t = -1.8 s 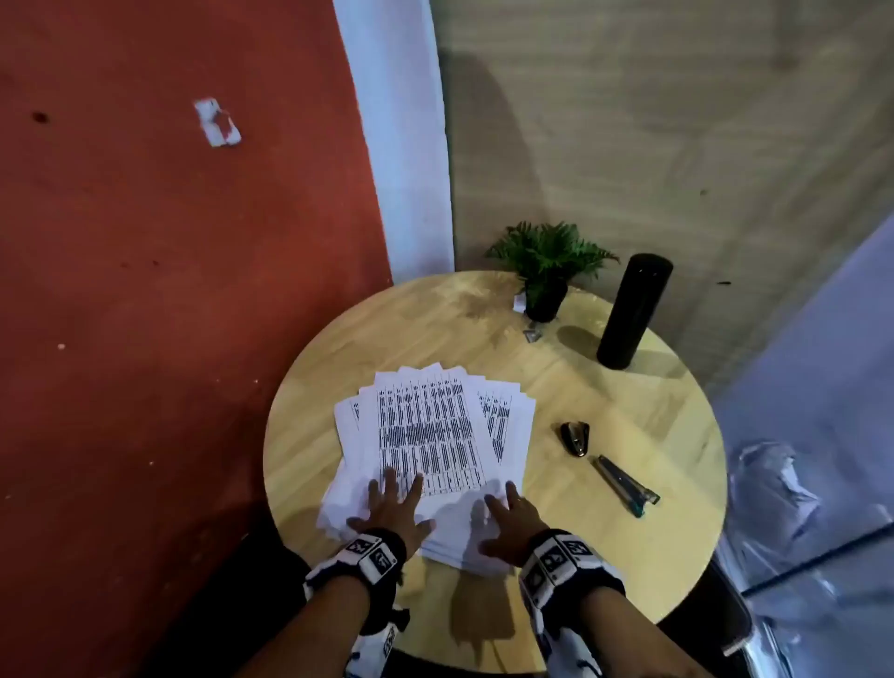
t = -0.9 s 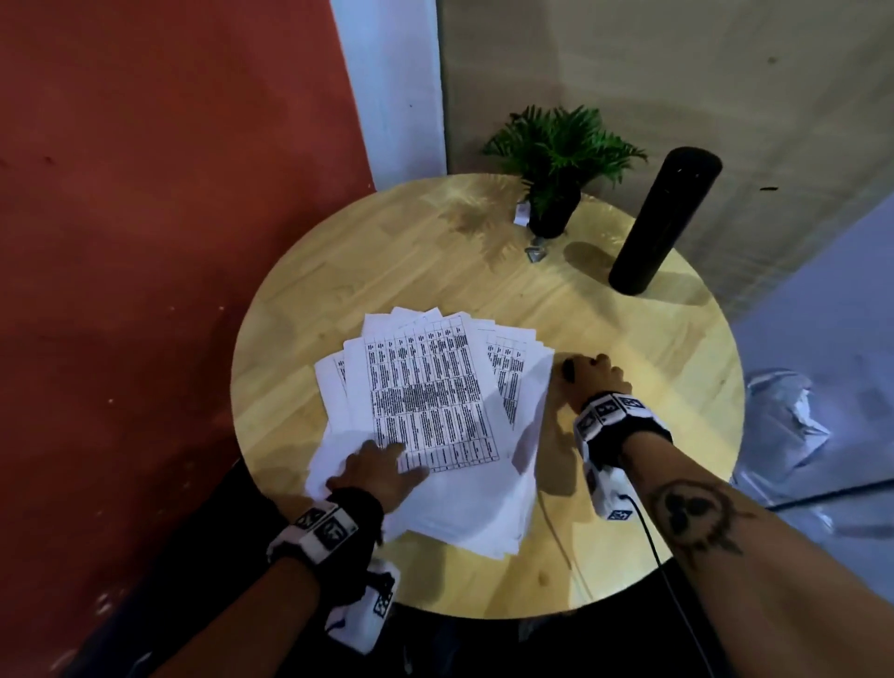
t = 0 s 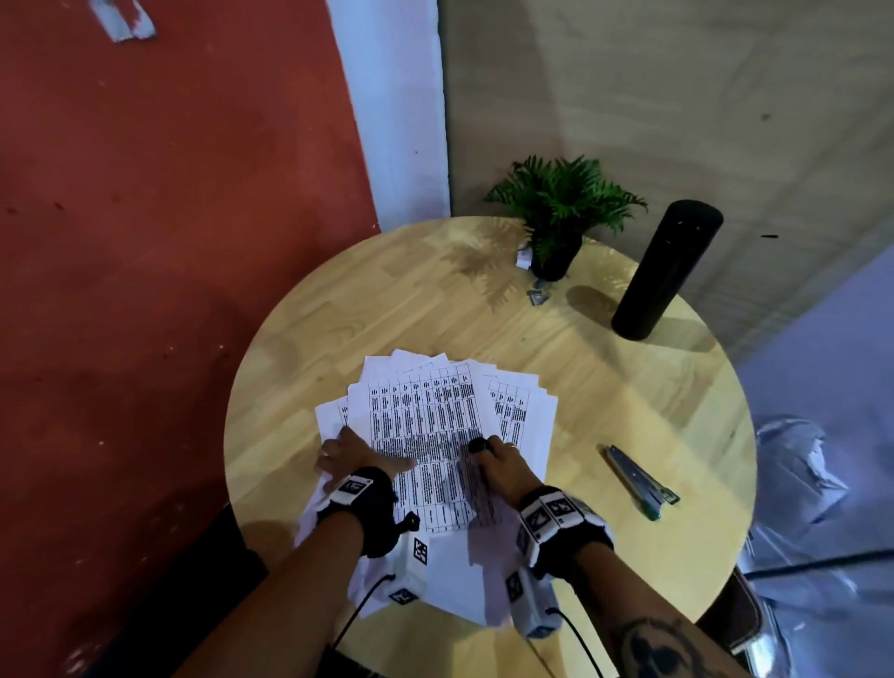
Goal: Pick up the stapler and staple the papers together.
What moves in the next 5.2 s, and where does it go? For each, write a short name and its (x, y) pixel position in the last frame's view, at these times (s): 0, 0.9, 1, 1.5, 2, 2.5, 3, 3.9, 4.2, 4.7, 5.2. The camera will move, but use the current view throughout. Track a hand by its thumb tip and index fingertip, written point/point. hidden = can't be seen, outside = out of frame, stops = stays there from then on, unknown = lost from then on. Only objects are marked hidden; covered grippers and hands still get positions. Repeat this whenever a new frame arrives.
small black stapler: (479, 447) (495, 440) (507, 421) (498, 360) (518, 400) (564, 388) (538, 423) (490, 408) (438, 414) (423, 411) (425, 407)
set of printed sheets: (423, 450) (424, 452) (426, 438) (406, 477) (398, 553) outside (388, 669) outside outside outside outside
left hand: (414, 462)/(344, 436) (376, 418)/(373, 402) (378, 405)/(376, 379) (364, 376)/(367, 348) (400, 335)/(360, 314) (396, 339)/(409, 318) (412, 371)/(379, 344) (423, 345)/(434, 305) (419, 344)/(433, 297) (415, 353)/(419, 315) (419, 357)/(427, 321)
right hand: (475, 452)/(466, 457) (490, 433)/(493, 448) (502, 407)/(500, 424) (458, 371)/(491, 365) (463, 396)/(494, 365) (492, 400)/(522, 368) (473, 436)/(515, 409) (455, 396)/(440, 302) (428, 389)/(392, 313) (430, 392)/(374, 328) (429, 382)/(385, 330)

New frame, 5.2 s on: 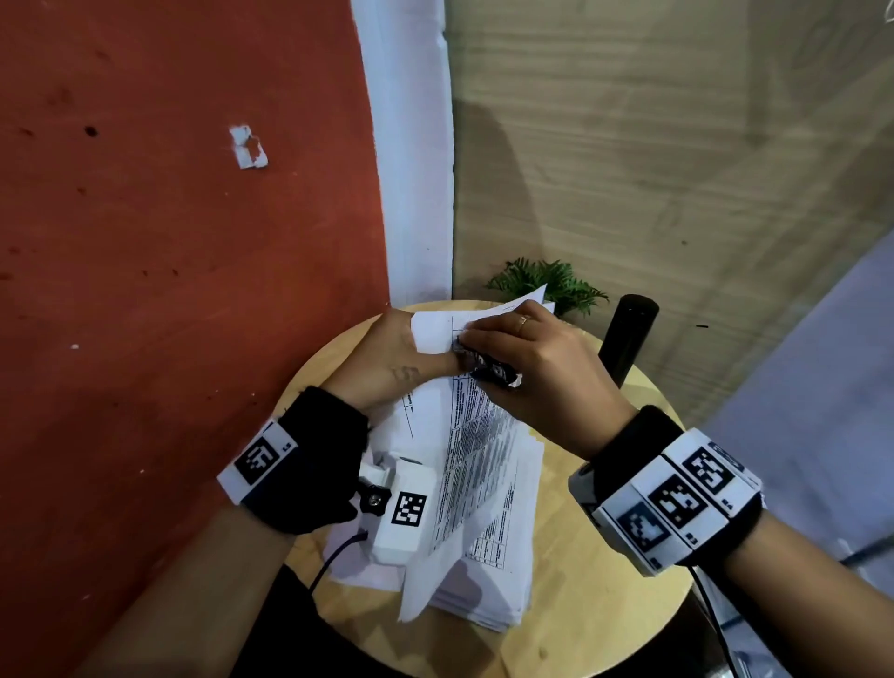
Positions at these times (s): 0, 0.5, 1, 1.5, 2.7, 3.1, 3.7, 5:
small black stapler: (490, 369) (490, 370) (493, 364) (503, 357) (515, 348) (523, 347) (543, 339) (561, 338)
set of printed sheets: (465, 454) (464, 454) (468, 456) (480, 454) (448, 401) (464, 391) (467, 424) (441, 415)
left hand: (474, 360)/(484, 336) (483, 356)/(491, 320) (468, 361)/(486, 314) (473, 355)/(481, 319) (444, 350)/(420, 340) (481, 338)/(449, 339) (446, 338)/(433, 343) (445, 333)/(446, 334)
right hand: (481, 372)/(460, 341) (477, 374)/(460, 337) (474, 369)/(462, 342) (473, 372)/(475, 329) (499, 387)/(488, 338) (498, 388)/(489, 335) (514, 378)/(505, 323) (574, 291)/(561, 301)

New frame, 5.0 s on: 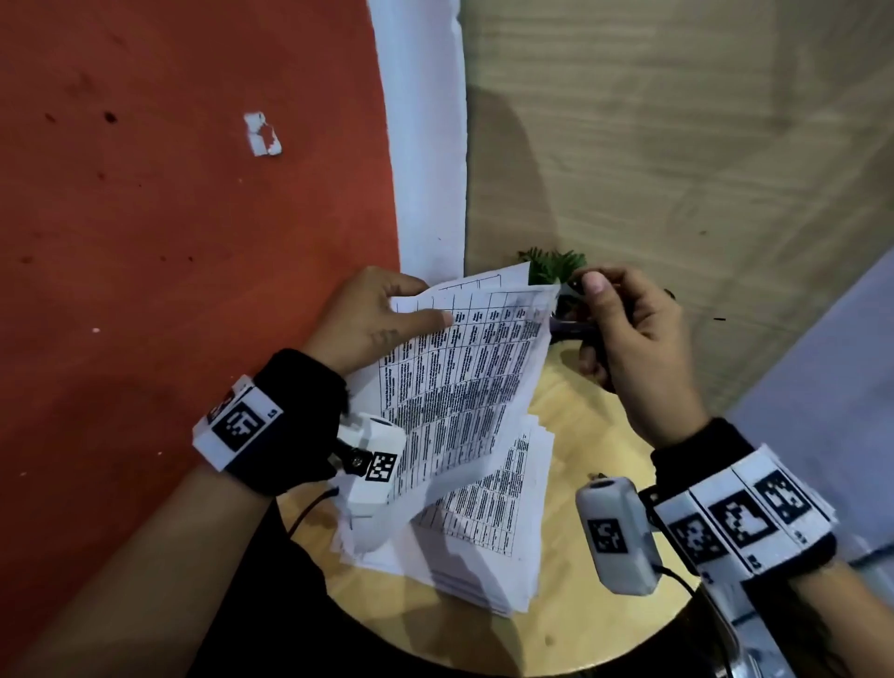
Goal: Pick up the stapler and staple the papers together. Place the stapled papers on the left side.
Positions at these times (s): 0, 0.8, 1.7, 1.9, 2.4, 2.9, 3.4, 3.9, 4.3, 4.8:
small black stapler: (573, 322) (491, 328) (486, 342) (493, 337) (511, 317) (558, 363) (575, 346) (521, 369) (523, 490) (572, 497)
set of printed sheets: (450, 398) (454, 455) (447, 473) (470, 465) (483, 414) (460, 406) (499, 403) (458, 416) (413, 492) (472, 501)
set of printed sheets: (475, 514) (475, 514) (475, 514) (475, 514) (475, 514) (475, 514) (475, 514) (475, 514) (501, 460) (557, 470)
stack of printed papers: (461, 545) (461, 545) (461, 545) (461, 545) (461, 545) (461, 545) (461, 545) (461, 545) (506, 504) (557, 514)
left hand: (456, 316)/(456, 317) (469, 335)/(460, 332) (463, 350)/(470, 336) (473, 341)/(484, 334) (479, 307)/(473, 322) (453, 324)/(456, 329) (419, 329)/(403, 326) (411, 405)/(405, 396) (377, 469)/(365, 459) (436, 473)/(418, 472)
right hand: (587, 273)/(573, 284) (473, 354)/(457, 301) (475, 347)/(481, 337) (476, 343)/(477, 325) (492, 314)/(508, 302) (528, 382)/(530, 348) (608, 369)/(563, 331) (520, 371)/(512, 362) (512, 470)/(520, 515) (551, 488)/(573, 499)

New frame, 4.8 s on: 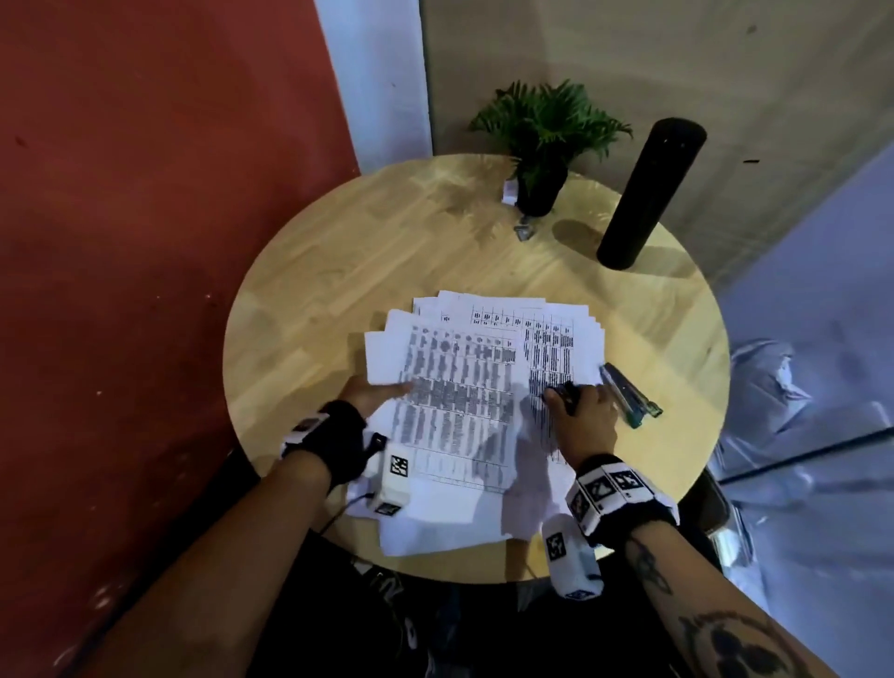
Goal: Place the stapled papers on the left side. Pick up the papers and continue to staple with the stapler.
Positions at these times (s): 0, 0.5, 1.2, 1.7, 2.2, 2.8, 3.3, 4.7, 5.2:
small black stapler: (564, 396) (513, 402) (512, 402) (511, 403) (511, 397) (587, 246) (618, 148) (532, 71) (516, 68)
set of printed sheets: (453, 412) (304, 347) (282, 417) stops
set of printed sheets: (548, 370) (511, 383) (511, 383) (511, 383) (512, 376) (517, 306) (527, 228) (507, 324) (494, 329)
stack of printed papers: (548, 419) (506, 417) stops
left hand: (410, 384)/(392, 383) (283, 331)/(235, 303) (427, 333)/(417, 314) (481, 358)/(437, 336) (479, 333)/(458, 326) (467, 268)/(472, 236) (455, 135)/(418, 5) outside outside
right hand: (541, 390)/(566, 396) (499, 396)/(509, 402) (499, 396)/(510, 398) (499, 398)/(509, 402) (505, 395)/(503, 405) (556, 279)/(559, 234) (569, 233)/(536, 136) (497, 145)/outside (470, 105)/outside

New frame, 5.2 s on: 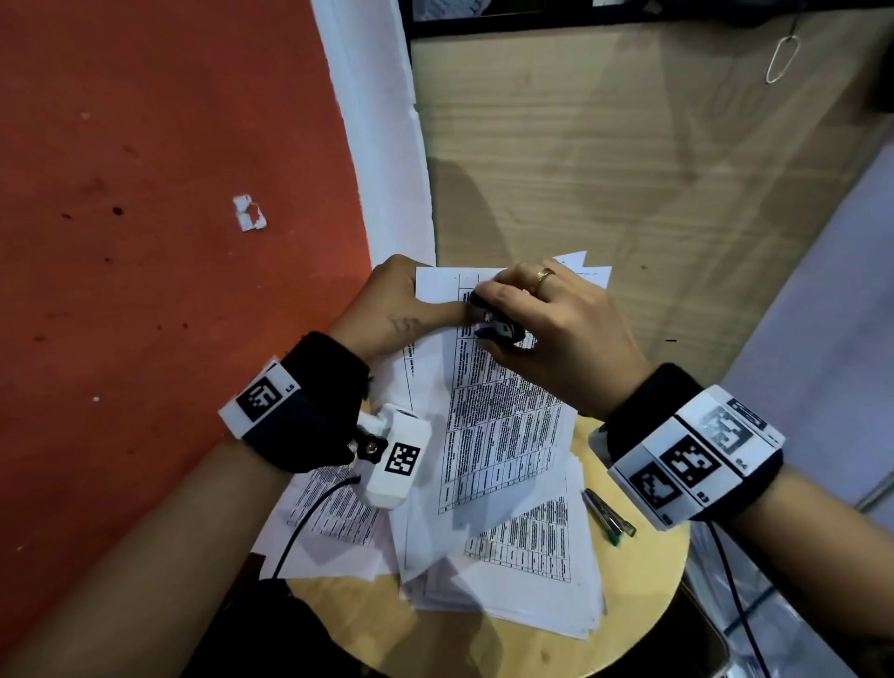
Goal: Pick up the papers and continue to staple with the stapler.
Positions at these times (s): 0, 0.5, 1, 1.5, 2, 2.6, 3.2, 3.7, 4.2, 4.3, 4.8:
small black stapler: (497, 322) (493, 323) (497, 329) (516, 303) (519, 328) (504, 331) (510, 331) (492, 320) (484, 324) (483, 328) (493, 320)
set of printed sheets: (494, 405) (475, 407) (480, 412) (489, 368) (457, 375) (465, 380) (467, 394) (480, 413) (470, 417) (469, 421) (481, 431)
left hand: (490, 308)/(485, 305) (478, 317)/(478, 317) (467, 325)/(483, 300) (473, 285)/(463, 279) (445, 301)/(426, 293) (465, 309)/(440, 277) (483, 317)/(462, 318) (475, 314)/(470, 312) (485, 314)/(456, 326) (483, 318)/(459, 327) (473, 322)/(475, 313)
right hand: (484, 331)/(481, 296) (482, 331)/(477, 301) (477, 332)/(480, 308) (490, 305)/(505, 283) (493, 349)/(503, 312) (483, 363)/(473, 321) (481, 367)/(475, 320) (478, 338)/(478, 289) (478, 334)/(466, 302) (476, 334)/(468, 308) (473, 328)/(471, 303)

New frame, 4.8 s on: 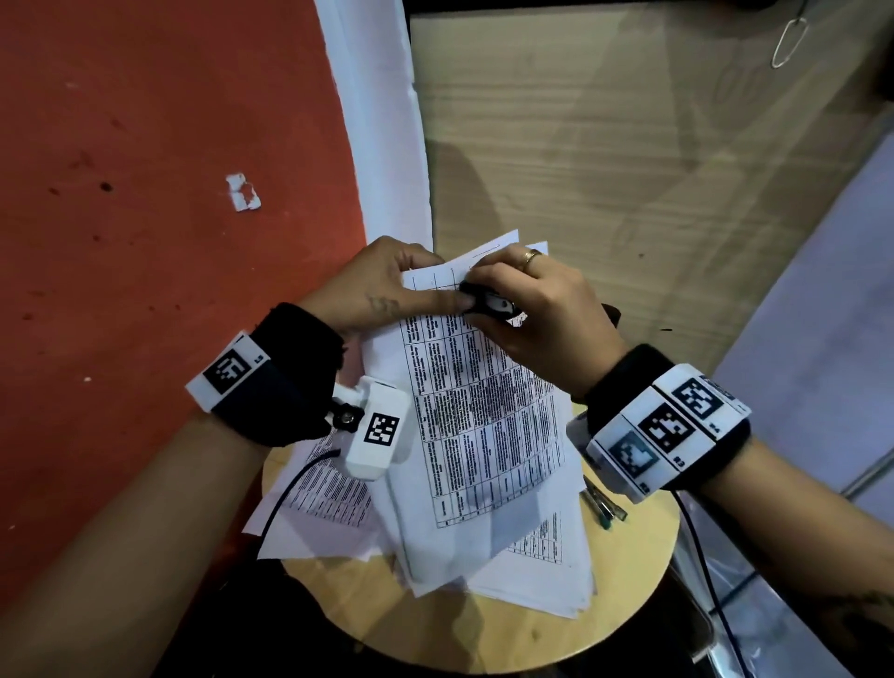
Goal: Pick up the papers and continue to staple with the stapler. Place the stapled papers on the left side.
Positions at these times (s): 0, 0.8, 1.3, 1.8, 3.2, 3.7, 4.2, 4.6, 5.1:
small black stapler: (492, 302) (495, 290) (534, 331) (524, 360) (507, 501) (515, 512) stops
set of printed sheets: (478, 412) (490, 377) (457, 363) (447, 386) (347, 468) (331, 470) stops
left hand: (471, 303)/(473, 295) (481, 273)/(477, 263) (439, 281)/(428, 283) (433, 314)/(437, 297) (318, 456)/(284, 437) (427, 436)/(411, 426) (473, 480)/(473, 478) (485, 462)/(465, 465) (473, 467)/(457, 463)
right hand: (471, 310)/(470, 285) (473, 297)/(481, 267) (503, 346)/(523, 316) (509, 384)/(503, 354) (500, 493)/(500, 504) (501, 512)/(511, 504) (504, 513)/(511, 504) (504, 513)/(511, 505) (504, 505)/(510, 505)

